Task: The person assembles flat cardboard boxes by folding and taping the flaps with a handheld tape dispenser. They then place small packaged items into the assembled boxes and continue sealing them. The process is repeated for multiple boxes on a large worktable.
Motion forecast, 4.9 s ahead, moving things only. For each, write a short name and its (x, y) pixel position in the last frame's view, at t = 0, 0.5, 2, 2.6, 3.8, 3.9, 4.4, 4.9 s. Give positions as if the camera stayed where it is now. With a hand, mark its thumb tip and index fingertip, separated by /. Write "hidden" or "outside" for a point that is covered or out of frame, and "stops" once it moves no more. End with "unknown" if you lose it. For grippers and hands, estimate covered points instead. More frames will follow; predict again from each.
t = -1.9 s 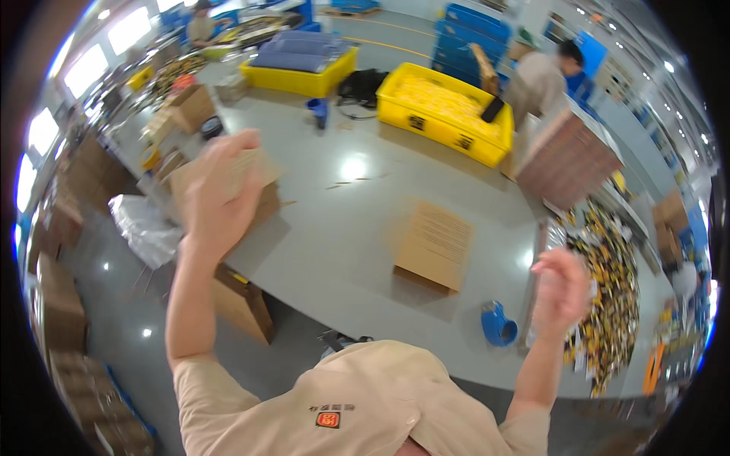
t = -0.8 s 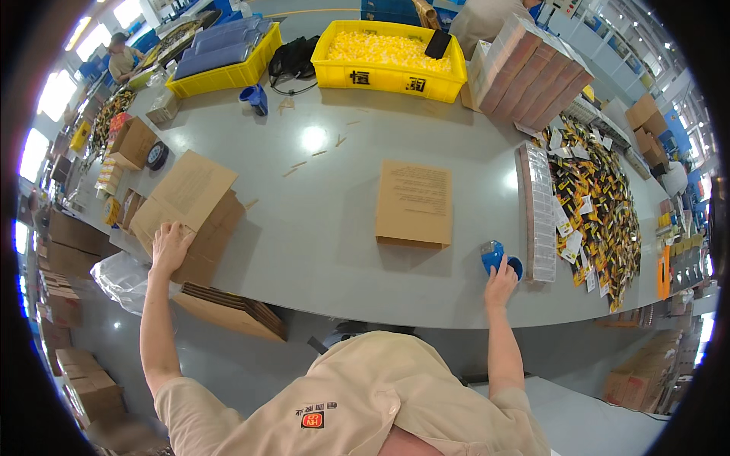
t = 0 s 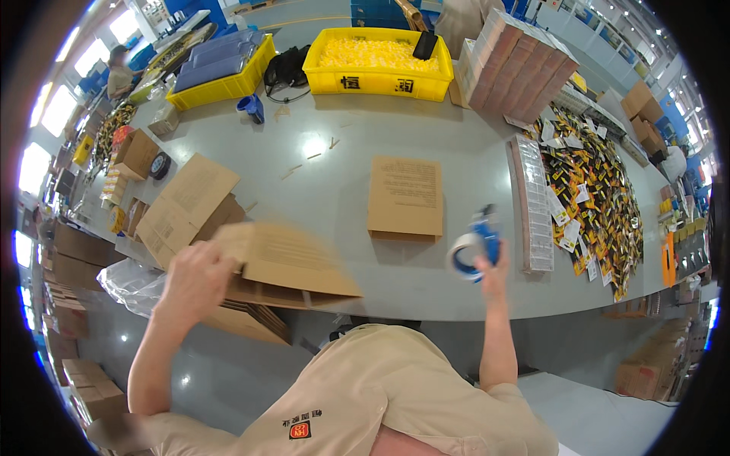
blue tape dispenser: (477, 245) (451, 231) (454, 289) (432, 294) (456, 295) (456, 299) (483, 270) (493, 188)
brown cardboard box: (283, 264) (383, 296) (411, 291) (398, 282) (409, 271) (411, 273) (413, 271) (417, 178)
left hand: (224, 271)/(231, 265) (340, 271)/(344, 264) (401, 272)/(379, 238) (364, 262)/(370, 281) (376, 275)/(359, 251) (376, 274)/(359, 251) (391, 301)/(379, 253) (393, 162)/(377, 171)
right hand: (476, 259)/(484, 243) (448, 236)/(459, 225) (470, 314)/(475, 268) (460, 319)/(448, 270) (468, 307)/(465, 288) (469, 309)/(467, 287) (486, 272)/(485, 272) (501, 187)/(498, 188)

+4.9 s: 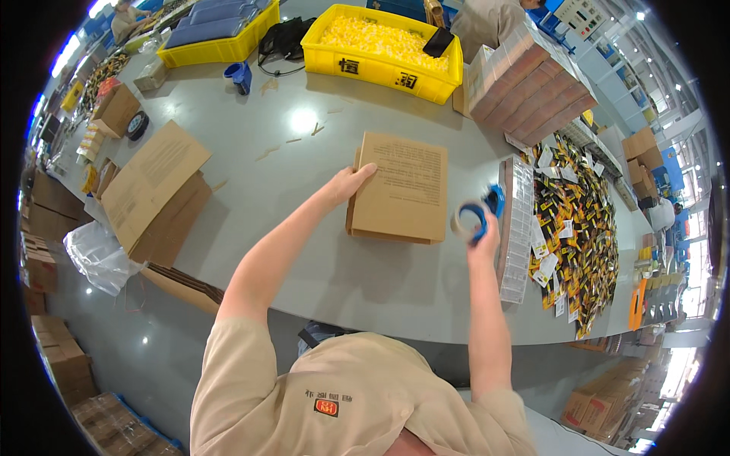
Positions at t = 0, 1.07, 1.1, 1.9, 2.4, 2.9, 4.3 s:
blue tape dispenser: (479, 215) (393, 297) (392, 299) (464, 266) (498, 296) (481, 297) (493, 340)
brown cardboard box: (399, 188) (422, 182) stops
brown cardboard box: (154, 182) (154, 178) (155, 177) (376, 327) (399, 320) (415, 330) (412, 316)
left hand: (377, 165)/(358, 169) (161, 227)/(146, 212) (160, 225)/(146, 212) (316, 323)/(329, 307) (379, 313)/(368, 277) (379, 334)/(385, 312) (355, 281)/(358, 299)
right hand: (488, 213)/(483, 212) (390, 314)/(407, 288) (387, 316)/(404, 289) (464, 279)/(476, 262) (500, 306)/(523, 292) (479, 323)/(501, 290) (493, 357)/(493, 317)

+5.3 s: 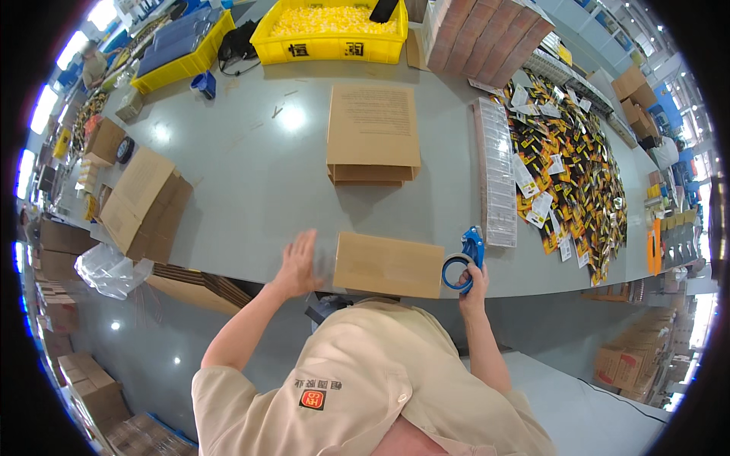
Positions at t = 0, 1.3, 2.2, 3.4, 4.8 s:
blue tape dispenser: (465, 260) (365, 263) (422, 210) (435, 267) (444, 282)
brown cardboard box: (388, 264) (376, 102) stops
brown cardboard box: (137, 197) (136, 193) (331, 282) (385, 271) (388, 265)
left hand: (330, 274)/(318, 231) (148, 237)/(128, 220) (275, 259)/(281, 240) (360, 257)/(343, 214) (324, 229)/(322, 229)
right hand: (467, 264)/(467, 263) (364, 277)/(376, 249) (424, 216)/(433, 209) (439, 295)/(445, 243) (456, 288)/(452, 268)

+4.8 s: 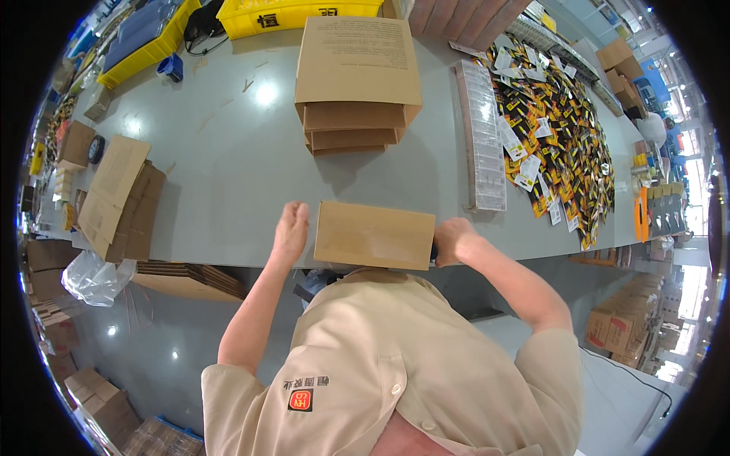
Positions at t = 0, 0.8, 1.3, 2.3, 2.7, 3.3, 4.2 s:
blue tape dispenser: (435, 250) (531, 134) (502, 92) (382, 249) (432, 179) (455, 194) (427, 215)
brown cardboard box: (374, 235) (386, 157) (358, 41) stops
brown cardboard box: (113, 194) (113, 194) (113, 194) (105, 194) (312, 280) (348, 242) (367, 243)
left hand: (305, 203)/(303, 203) (320, 144)/(302, 80) (249, 43)/(222, 38) (112, 217)/(114, 207) (253, 259)/(261, 250) (318, 235)/(301, 206) (325, 227)/(316, 199)
right hand: (448, 255)/(442, 235) (540, 146)/(517, 141) (489, 98)/(501, 83) (385, 241)/(394, 230) (431, 187)/(442, 176) (448, 206)/(473, 187) (427, 248)/(439, 190)

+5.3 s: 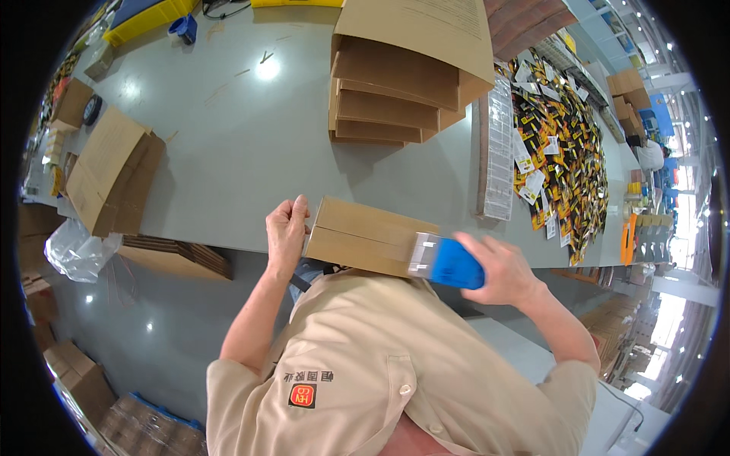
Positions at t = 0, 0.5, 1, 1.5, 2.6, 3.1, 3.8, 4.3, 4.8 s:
blue tape dispenser: (448, 261) (449, 250) (450, 242) (609, 124) (388, 227) (359, 245) (426, 184) (484, 261) (429, 208)
brown cardboard box: (371, 237) (373, 237) (370, 238) (457, 80) (434, 6) stops
brown cardboard box: (106, 168) (106, 168) (106, 168) (106, 168) (102, 164) (99, 160) (322, 239) (351, 249) (358, 252)
left hand: (305, 196)/(309, 219) (314, 202)/(305, 199) (321, 222)/(298, 181) outside (109, 200)/(104, 195) (101, 205)/(100, 204) (249, 238)/(255, 207) (314, 238)/(299, 197) (317, 249)/(316, 220)
right hand: (459, 283)/(450, 232) (433, 263)/(436, 245) (451, 245)/(451, 238) (619, 140)/(598, 124) (391, 238)/(401, 217) (358, 258)/(369, 236) (427, 196)/(428, 192) (458, 273)/(493, 237) (432, 241)/(451, 194)

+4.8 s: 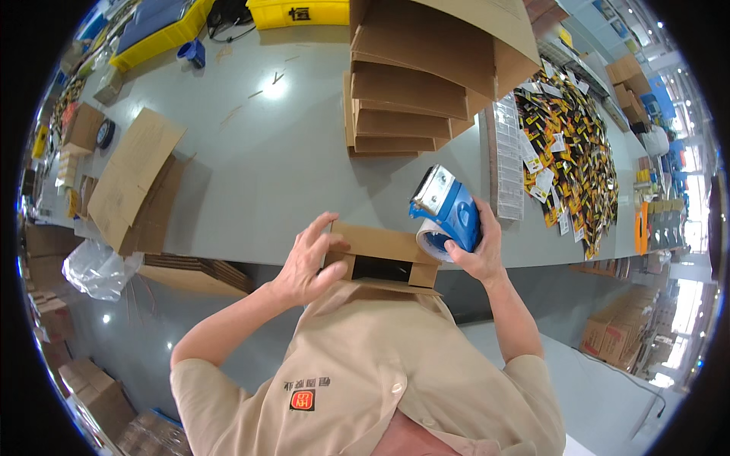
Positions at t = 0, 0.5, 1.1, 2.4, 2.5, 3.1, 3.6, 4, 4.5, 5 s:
blue tape dispenser: (445, 213) (439, 247) (389, 253) (476, 220) (490, 217) (518, 230) (426, 244) (306, 244) (416, 214) (355, 200)
brown cardboard box: (382, 259) (385, 247) (343, 247) (392, 247) (402, 245) outside outside stops
brown cardboard box: (135, 177) (135, 177) (135, 177) (135, 177) (135, 177) (135, 177) (135, 177) (137, 170) (222, 192) (318, 264)
left hand: (343, 258)/(341, 231) (362, 221)/(356, 201) (305, 218)/(317, 237) (348, 275)/(347, 211) (354, 273)/(357, 205) outside (152, 207)/(124, 186) (135, 208)/(131, 204) (175, 240)/(181, 231) (263, 244)/(256, 216)
right hand: (450, 244)/(465, 199) (449, 273)/(448, 225) (431, 278)/(407, 222) (496, 228)/(487, 228) (503, 226)/(491, 228) (530, 249)/(515, 238) (427, 259)/(437, 228) (302, 270)/(319, 230) (395, 225)/(436, 207) (354, 203)/(368, 194)

